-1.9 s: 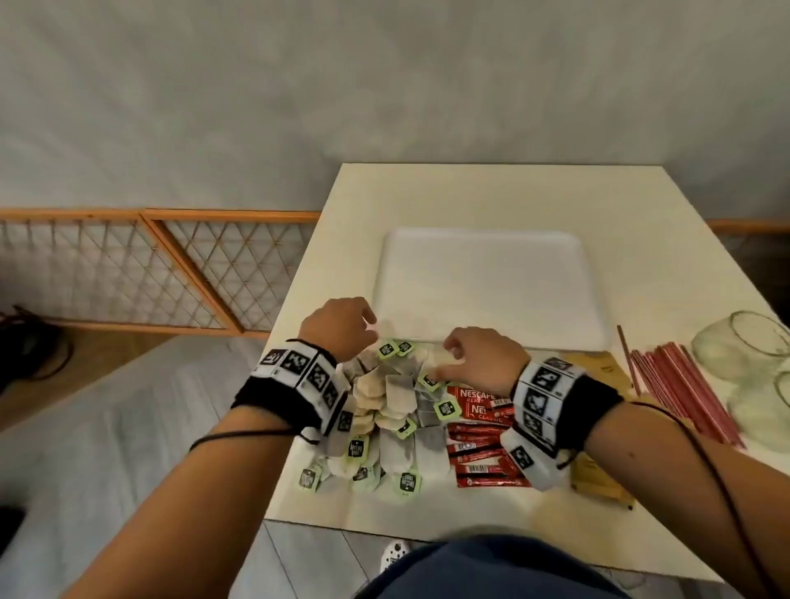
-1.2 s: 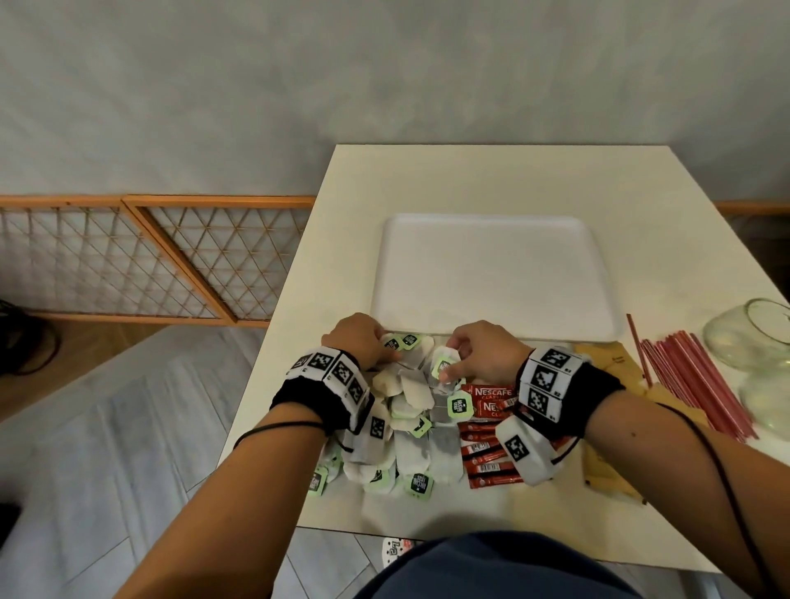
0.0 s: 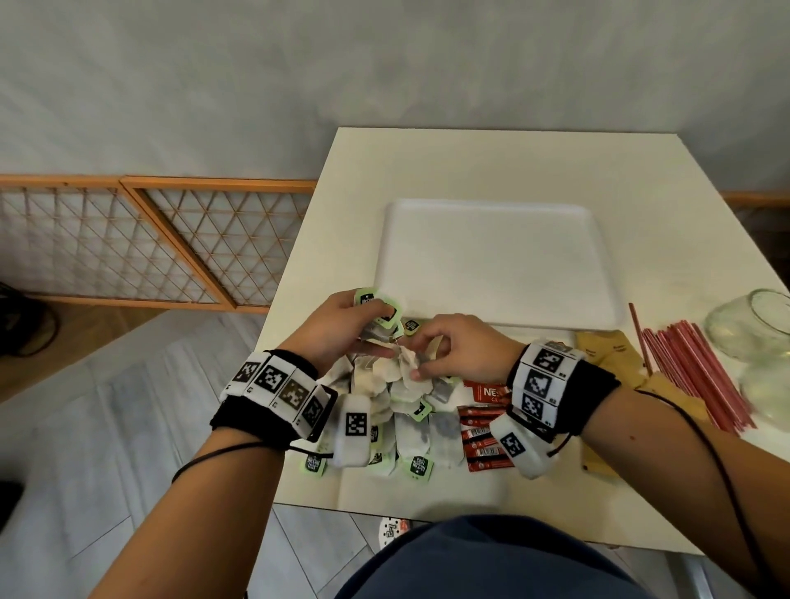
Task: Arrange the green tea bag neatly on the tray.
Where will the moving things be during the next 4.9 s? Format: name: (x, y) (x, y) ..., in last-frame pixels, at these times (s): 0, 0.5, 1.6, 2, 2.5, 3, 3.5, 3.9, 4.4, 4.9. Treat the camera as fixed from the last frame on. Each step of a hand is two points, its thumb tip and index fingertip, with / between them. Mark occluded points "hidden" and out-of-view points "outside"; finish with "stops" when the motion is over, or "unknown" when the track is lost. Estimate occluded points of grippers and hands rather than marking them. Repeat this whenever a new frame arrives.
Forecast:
green-tagged tea bag: hidden hidden (449, 371) (456, 376) (493, 281) (462, 234) (488, 222) (431, 216) (417, 211) (417, 195)
green-tagged tea bag: (377, 311) (384, 311) (406, 316) (406, 304) (445, 300) (414, 263) (422, 253) (416, 242) (409, 238) (409, 224)
left hand: (392, 310)/(395, 316) (387, 306)/(399, 305) (420, 324)/(417, 321) (417, 310)/(410, 311) (451, 305)/(447, 301) (418, 261)/(415, 261) (426, 250)/(421, 253) (424, 241)/(418, 243) (424, 242)/(416, 236) (419, 223)/(428, 220)
right hand: (409, 374)/(408, 355) (433, 329)/(424, 329) (454, 390)/(447, 357) (465, 387)/(462, 364) (498, 288)/(501, 274) (469, 225)/(468, 229) (487, 216)/(492, 220) (433, 213)/(432, 210) (416, 211)/(420, 201) (449, 216)/(458, 219)

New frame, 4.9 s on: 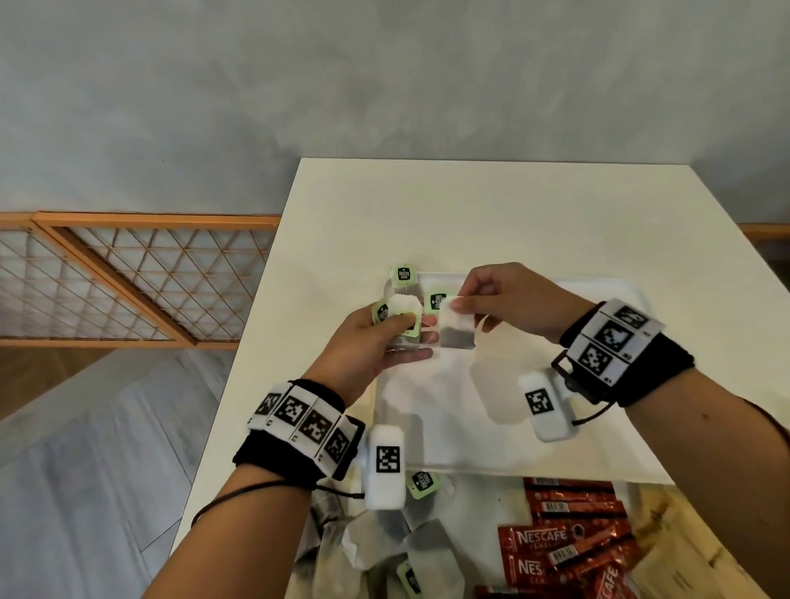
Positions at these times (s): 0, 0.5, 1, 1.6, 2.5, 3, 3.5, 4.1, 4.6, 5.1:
green-tagged tea bag: (454, 321) (465, 320) (464, 337) (453, 322) (460, 334) (469, 316) (471, 321) (442, 285) (427, 285) (428, 281)
green-tagged tea bag: (397, 317) (406, 308) (427, 318) (407, 306) (412, 311) (409, 311) (420, 313) (373, 293) (382, 295) (383, 294)
left hand: (411, 317)/(423, 309) (438, 305)/(434, 305) (461, 317)/(454, 319) (438, 299)/(434, 307) (455, 292)/(454, 311) (440, 293)/(441, 320) (456, 292)/(459, 311) (394, 284)/(393, 308) (393, 300)/(395, 317) (396, 298)/(397, 311)
right hand: (450, 306)/(461, 307) (463, 301)/(473, 301) (462, 307)/(457, 304) (466, 314)/(446, 318) (459, 316)/(459, 310) (483, 304)/(477, 297) (477, 300)/(476, 298) (452, 277)/(449, 277) (436, 281)/(438, 275) (437, 279)/(443, 271)

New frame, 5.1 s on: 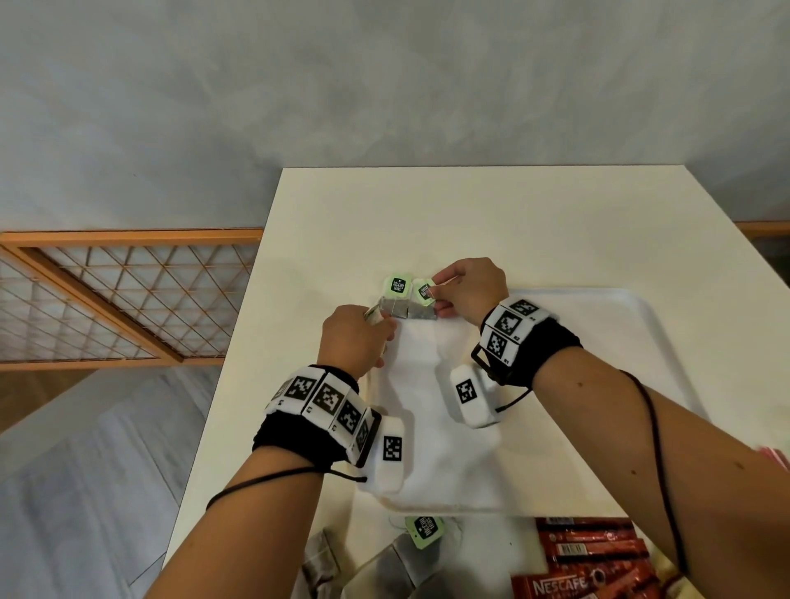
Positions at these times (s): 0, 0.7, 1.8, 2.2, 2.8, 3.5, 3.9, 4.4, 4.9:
green-tagged tea bag: hidden (422, 337) (461, 359) (456, 347) (467, 306) (451, 305) stops
green-tagged tea bag: (374, 316) hidden (414, 330) (408, 325) (389, 335) (398, 333) (404, 314) (393, 318) (393, 321)
left hand: (388, 319)/(390, 333) (403, 300)/(436, 305) (455, 322)/(451, 323) (449, 316)/(446, 314) (387, 336)/(406, 332) (400, 336)/(394, 328) (402, 308)/(401, 307) (385, 310)/(384, 312) (380, 386)/(375, 374)
right hand: (431, 296)/(437, 287) (422, 352)/(420, 310) (466, 345)/(484, 321) (465, 321)/(463, 317) (474, 289)/(475, 291) (455, 272)/(454, 265) (409, 289)/(409, 291) (403, 303)/(401, 298) (410, 374)/(402, 352)

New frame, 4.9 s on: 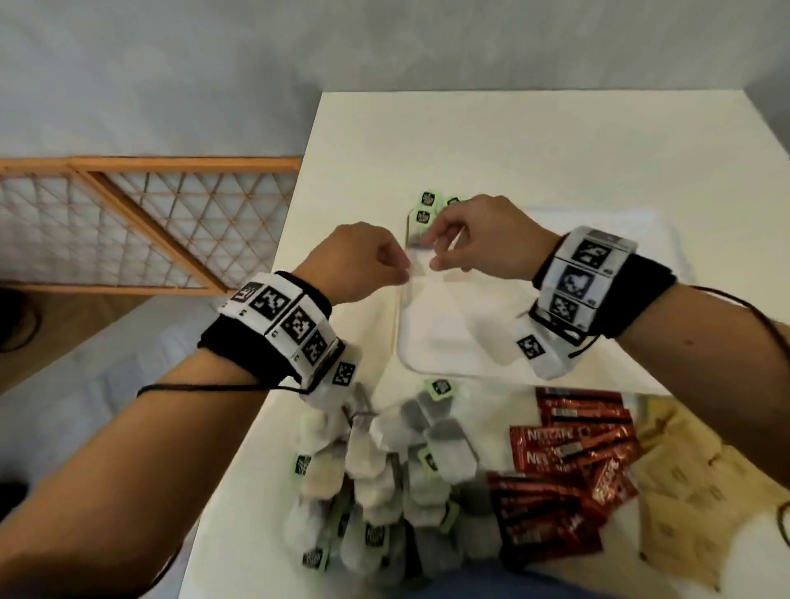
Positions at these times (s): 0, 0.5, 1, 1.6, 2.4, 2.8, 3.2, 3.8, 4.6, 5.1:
green-tagged tea bag: hidden hidden hidden hidden hidden (471, 483) (521, 397) (510, 378) (507, 366) (509, 351)
green-tagged tea bag: hidden (409, 412) (426, 396) (400, 415) (439, 409) (418, 406) (427, 383) (470, 359) (464, 345) (464, 339)
left hand: (409, 271)/(405, 263) (412, 445)/(409, 384) (431, 402)/(423, 393) (400, 394)/(396, 395) (478, 409)/(477, 400) (432, 423)/(431, 407) (443, 401)/(443, 389) (513, 356)/(507, 367) (498, 360)/(482, 364) (496, 349)/(485, 346)
right hand: (435, 263)/(429, 245) (467, 516)/(438, 443) (461, 445)/(453, 407) (450, 578)/(411, 469) (452, 426)/(454, 398) (473, 501)/(483, 470) (523, 400)/(516, 362) (524, 390)/(510, 379) (550, 351)/(533, 338) (519, 343)/(518, 332)

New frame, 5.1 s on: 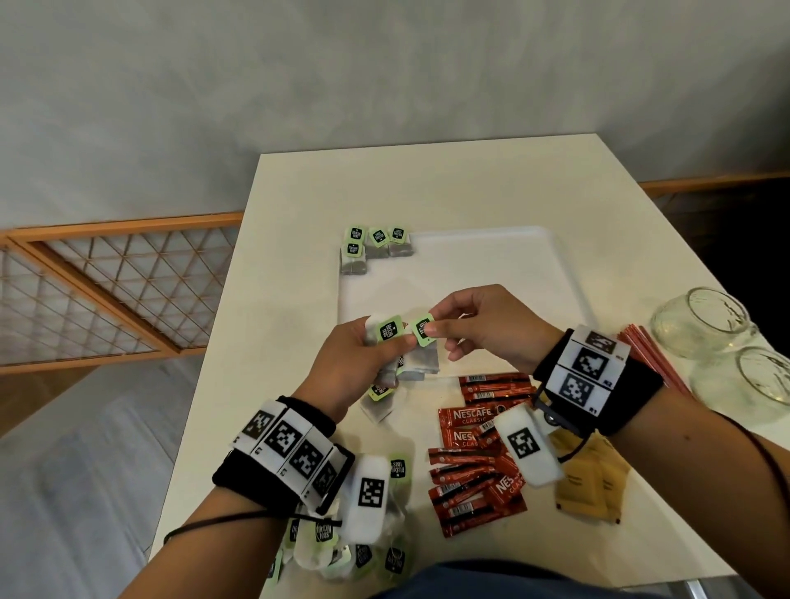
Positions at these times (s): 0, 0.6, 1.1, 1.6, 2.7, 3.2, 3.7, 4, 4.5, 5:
green-tagged tea bag: (422, 341) (393, 270) (375, 253) (375, 252) hidden (371, 240) stops
green-tagged tea bag: hidden (357, 292) (365, 297) (364, 289) (394, 255) (397, 260) (406, 278) (404, 251) (399, 254) (395, 247)
green-tagged tea bag: (385, 336) (335, 271) (347, 278) (344, 271) (361, 253) (361, 260) (352, 267) (348, 275) (365, 287) (367, 272)
left hand: (410, 340)/(405, 341) (354, 273)/(352, 272) (363, 284)/(359, 285) (363, 275)/(361, 268) (385, 244)/(382, 248) (385, 251)/(384, 254) (372, 250)/(373, 264) (346, 272)/(362, 268) (366, 280)/(379, 277) (378, 268)/(381, 261)
right hand: (427, 332)/(427, 324) (401, 265)/(405, 259) (381, 251)/(384, 241) (374, 246)/(382, 235) (393, 254)/(407, 232) (400, 241)/(406, 242) (402, 265)/(403, 261) (402, 240)/(406, 236) (399, 246)/(402, 242) (378, 249)/(377, 246)

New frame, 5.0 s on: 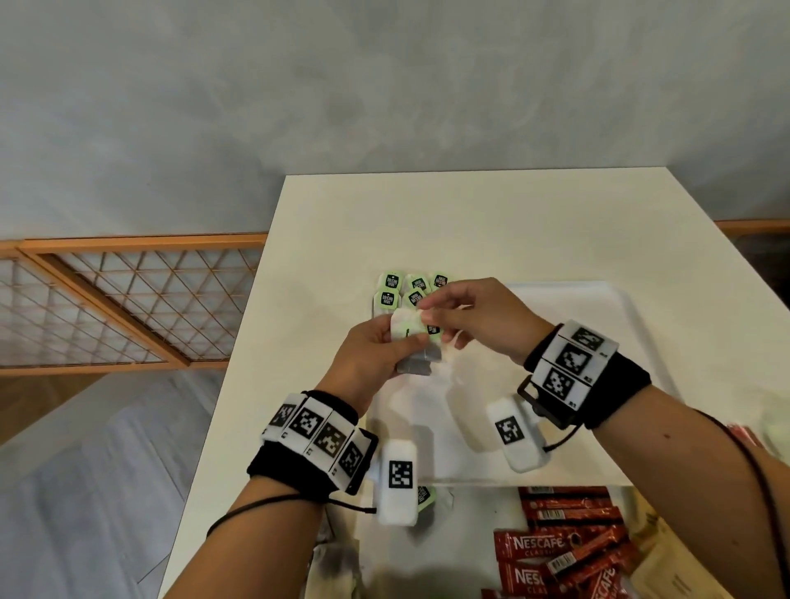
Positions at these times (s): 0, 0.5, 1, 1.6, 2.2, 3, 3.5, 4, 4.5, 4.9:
green-tagged tea bag: (428, 336) (437, 340) (386, 326) (389, 325) (392, 324) (392, 324) (392, 324) hidden hidden hidden
green-tagged tea bag: hidden (390, 351) (348, 338) (388, 335) (433, 352) (438, 349) (418, 325) hidden hidden hidden
green-tagged tea bag: (409, 342) (381, 334) (336, 328) (367, 322) (368, 328) (349, 307) (349, 323) (388, 323) (427, 325) (431, 334)
left hand: (423, 339)/(427, 328) (392, 335)/(407, 334) (344, 330)/(357, 322) (387, 326)/(387, 316) (364, 327)/(385, 319) (359, 290)/(366, 288) (356, 309)/(364, 307) (388, 313)/(406, 311) (424, 317)/(425, 317) (426, 323)/(429, 330)
right hand: (424, 315)/(422, 309) (442, 325)/(440, 317) (388, 318)/(386, 310) (391, 304)/(395, 310) (434, 334)/(434, 333) (444, 339)/(439, 330) (420, 313)/(415, 303) (403, 314)/(409, 310) (441, 317)/(442, 306) (439, 317)/(439, 303)

